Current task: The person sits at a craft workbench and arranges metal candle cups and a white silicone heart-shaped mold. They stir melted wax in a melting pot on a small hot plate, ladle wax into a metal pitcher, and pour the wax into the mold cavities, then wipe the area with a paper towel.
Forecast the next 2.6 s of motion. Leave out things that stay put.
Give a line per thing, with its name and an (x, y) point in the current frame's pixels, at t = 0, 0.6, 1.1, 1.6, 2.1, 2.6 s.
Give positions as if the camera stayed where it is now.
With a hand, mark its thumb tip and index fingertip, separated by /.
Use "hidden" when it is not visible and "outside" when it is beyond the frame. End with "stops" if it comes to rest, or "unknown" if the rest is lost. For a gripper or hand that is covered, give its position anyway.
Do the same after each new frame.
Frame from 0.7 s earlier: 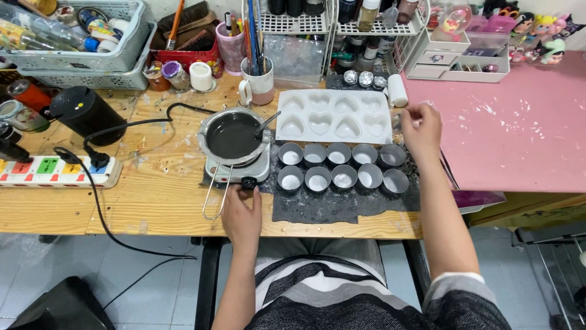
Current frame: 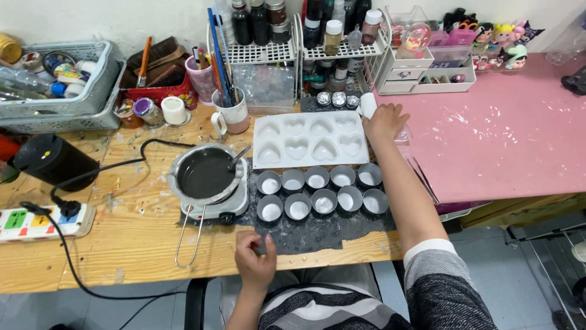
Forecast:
white paper towel roll: (368, 105) (370, 116) (335, 179) (336, 195) (333, 197) (331, 197)
left hand: (270, 237)/(256, 237) (324, 210)/(319, 201) (329, 187)/(330, 182) (312, 181)/(321, 185) (326, 191)/(321, 185) (327, 191)/(314, 180)
right hand: (367, 122)/(381, 114) (374, 129)/(383, 129) (337, 200)/(347, 175) (349, 197)/(351, 178) (365, 188)/(350, 177) (355, 189)/(345, 182)

